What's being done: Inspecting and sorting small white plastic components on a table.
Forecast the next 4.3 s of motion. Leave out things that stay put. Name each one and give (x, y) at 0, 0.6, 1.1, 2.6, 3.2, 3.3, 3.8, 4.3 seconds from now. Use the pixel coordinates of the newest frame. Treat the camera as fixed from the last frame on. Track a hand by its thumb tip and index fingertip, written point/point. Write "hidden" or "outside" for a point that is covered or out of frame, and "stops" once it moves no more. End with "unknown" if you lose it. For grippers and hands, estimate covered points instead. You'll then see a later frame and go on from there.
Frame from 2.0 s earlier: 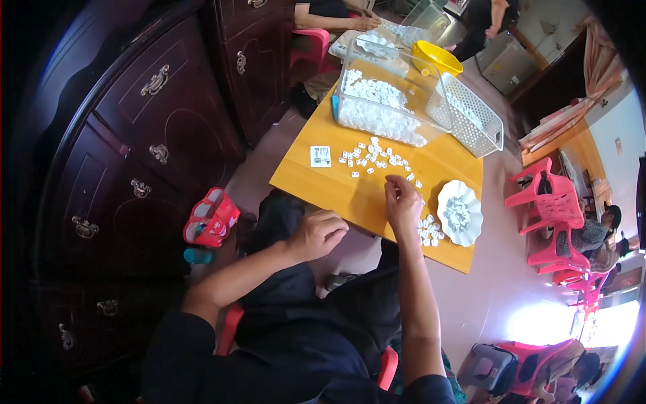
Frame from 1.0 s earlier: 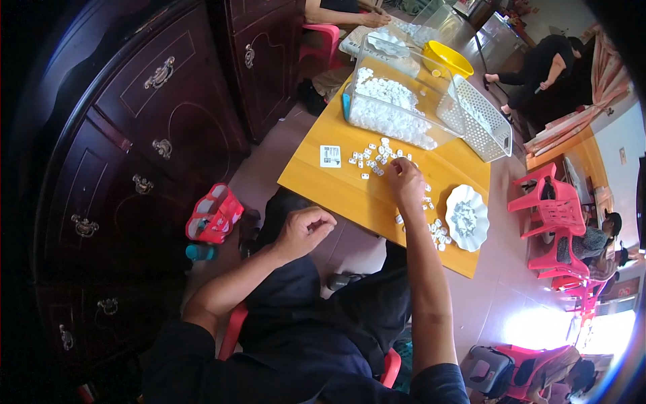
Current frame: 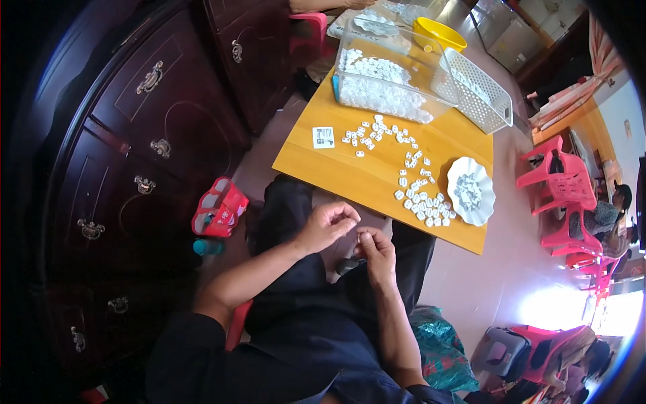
small white plastic base: (360, 233) (367, 250) (366, 249) (365, 250) (376, 247) (377, 247) (378, 247) (388, 244)
small white plastic cap: hidden hidden hidden hidden hidden hidden (394, 134) (389, 204)
left hand: (353, 220)/(356, 220) (364, 249)/(368, 248) (362, 247)/(364, 243) (363, 245)/(366, 242) (370, 206)/(374, 201) (371, 176)/(376, 172) (393, 141)/(396, 138) (387, 205)/(385, 205)
right hand: (365, 232)/(359, 230) (370, 245)/(362, 248) (369, 250)/(364, 243) (368, 250)/(370, 247) (380, 247)/(383, 243) (381, 247)/(385, 243) (383, 248)/(386, 243) (391, 245)/(393, 242)

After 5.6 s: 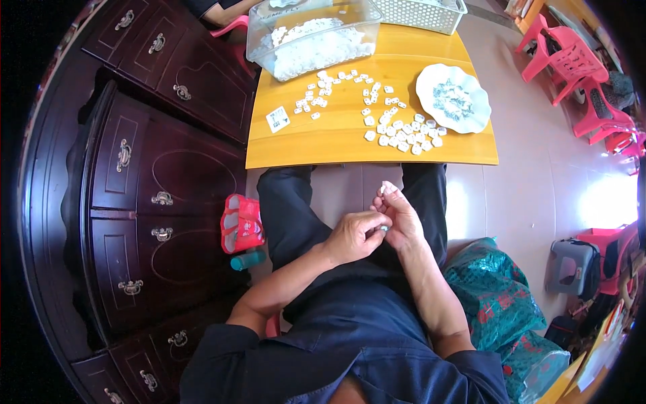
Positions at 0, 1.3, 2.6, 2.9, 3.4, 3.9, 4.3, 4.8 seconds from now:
small white plastic base: (387, 188) (365, 202) (367, 201) (367, 201) (368, 199) (345, 141) (365, 128) (365, 128)
small white plastic cap: (384, 228) (355, 196) (366, 199) (366, 199) (367, 197) (345, 140) (365, 128) (365, 128)
left hand: (382, 230)/(387, 224) (354, 201)/(359, 189) (366, 206)/(370, 189) (367, 203)/(370, 191) (370, 202)/(373, 190) (349, 144)/(347, 141) (352, 127)/(354, 116) (402, 95)/(403, 92)
right hand: (389, 191)/(386, 184) (370, 200)/(370, 194) (375, 197)/(368, 199) (375, 199)/(367, 201) (375, 196)/(367, 198) (371, 199)/(363, 195) (369, 201)/(362, 199) (365, 203)/(359, 201)

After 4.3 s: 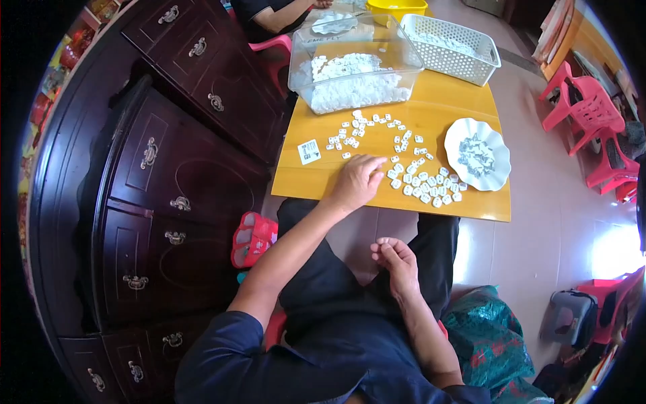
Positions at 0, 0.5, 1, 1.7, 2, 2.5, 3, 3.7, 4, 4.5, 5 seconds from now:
left hand: (380, 171)/(383, 160) (431, 147)/(432, 144) (459, 159)/(452, 155) (471, 154)/(464, 157) (474, 153)/(465, 156) (439, 134)/(435, 136) (377, 140)/(371, 139) (351, 192)/(350, 197) (343, 232)/(342, 234) (344, 245)/(343, 247) (341, 240)/(340, 242)
right hand: (385, 244)/(379, 241) (382, 245)/(376, 243) (375, 247)/(370, 245) (380, 247)/(375, 243) (381, 248)/(375, 244) (383, 247)/(377, 243) (384, 245)/(378, 242) (392, 217)/(387, 213) (382, 152)/(383, 150) (368, 134)/(373, 131) (368, 134)/(374, 133)

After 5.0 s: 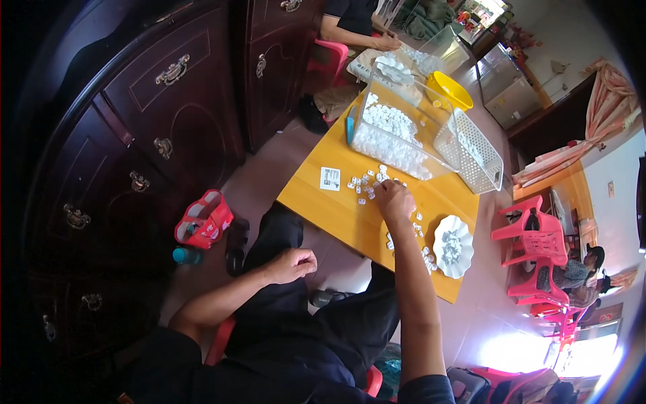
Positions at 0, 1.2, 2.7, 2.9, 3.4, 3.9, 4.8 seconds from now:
small white plastic base: (378, 186) (361, 291) (360, 289) (363, 291) (367, 290) (371, 289) (377, 287)
small white plastic cap: hidden hidden hidden hidden (375, 173) (384, 229) (366, 318)
left hand: (315, 268)/(313, 270) (367, 283)/(371, 271) (362, 242)/(367, 237) (364, 195)/(368, 190) (373, 171)/(375, 170) (384, 224)/(381, 227) (362, 318)/(368, 314)
right hand: (380, 187)/(383, 189) (366, 292)/(360, 291) stops

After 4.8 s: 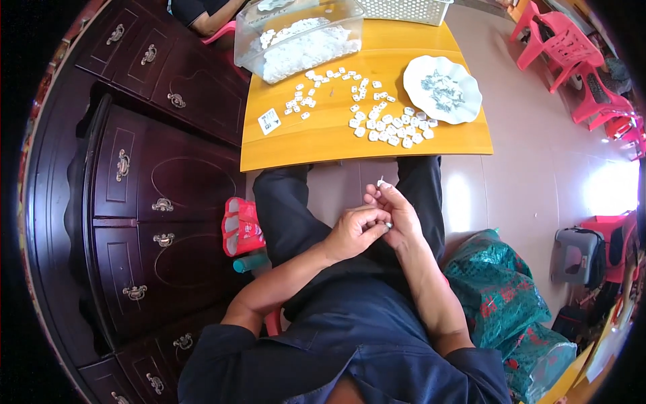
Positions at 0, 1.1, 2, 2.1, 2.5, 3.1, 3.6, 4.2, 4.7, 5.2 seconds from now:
small white plastic base: (383, 185) (356, 203) (357, 204) (356, 203) (357, 202) (357, 202) (357, 202) (361, 196) stops
small white plastic cap: (389, 225) (351, 194) (352, 194) (351, 195) (353, 195) (355, 198) (356, 199) (360, 194) stops
left hand: (384, 227)/(388, 220) (346, 191)/(355, 187) (348, 192)/(356, 188) (348, 192)/(357, 189) (350, 192)/(356, 189) (353, 194)/(359, 190) (354, 195)/(360, 191) (357, 200)/(361, 185) (367, 203)/(366, 185) (364, 204)/(365, 187)
right hand: (384, 187)/(379, 185) (360, 203)/(359, 207) (362, 203)/(360, 208) (362, 203)/(360, 208) (362, 202)/(359, 207) (363, 201)/(358, 205) (362, 202)/(357, 205) (366, 196)/(362, 199) (372, 194)/(365, 196) (371, 193)/(361, 197)

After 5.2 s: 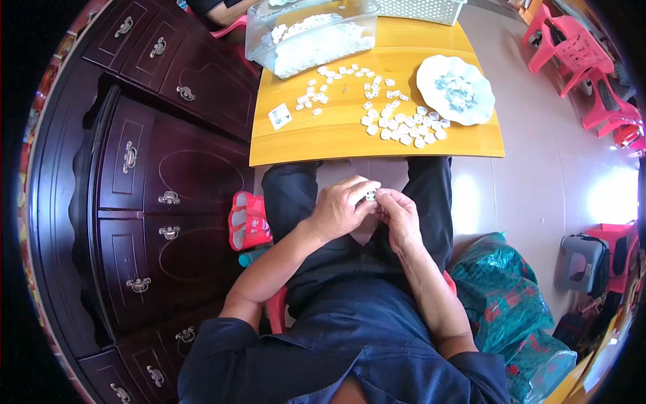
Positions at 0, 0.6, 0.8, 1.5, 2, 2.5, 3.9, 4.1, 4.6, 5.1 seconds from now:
small white plastic base: (371, 196) (372, 198) (372, 196) (353, 154) (366, 127) stops
small white plastic cap: (370, 194) (371, 195) (371, 195) (353, 152) (366, 127) stops
thin metal pin: (344, 89) (344, 89) (344, 89) (344, 89) (344, 89) (340, 81) (372, 199) (369, 197) (365, 206) (355, 208)
left hand: (374, 202)/(376, 185) (375, 200)/(377, 189) (375, 199)/(378, 187) (357, 157)/(355, 154) (343, 105)/(342, 97) (345, 89)/(341, 91) (370, 193)/(367, 191) (366, 193)/(362, 195) (363, 201)/(361, 200) (361, 201)/(363, 205)
right hand: (381, 191)/(371, 195) (380, 192)/(371, 196) (381, 191)/(372, 195) (381, 190)/(371, 188) (375, 196)/(367, 193) (373, 196)/(365, 194) (382, 192)/(376, 197) (377, 195)/(374, 199) (375, 201)/(371, 205) (364, 207)/(364, 204)

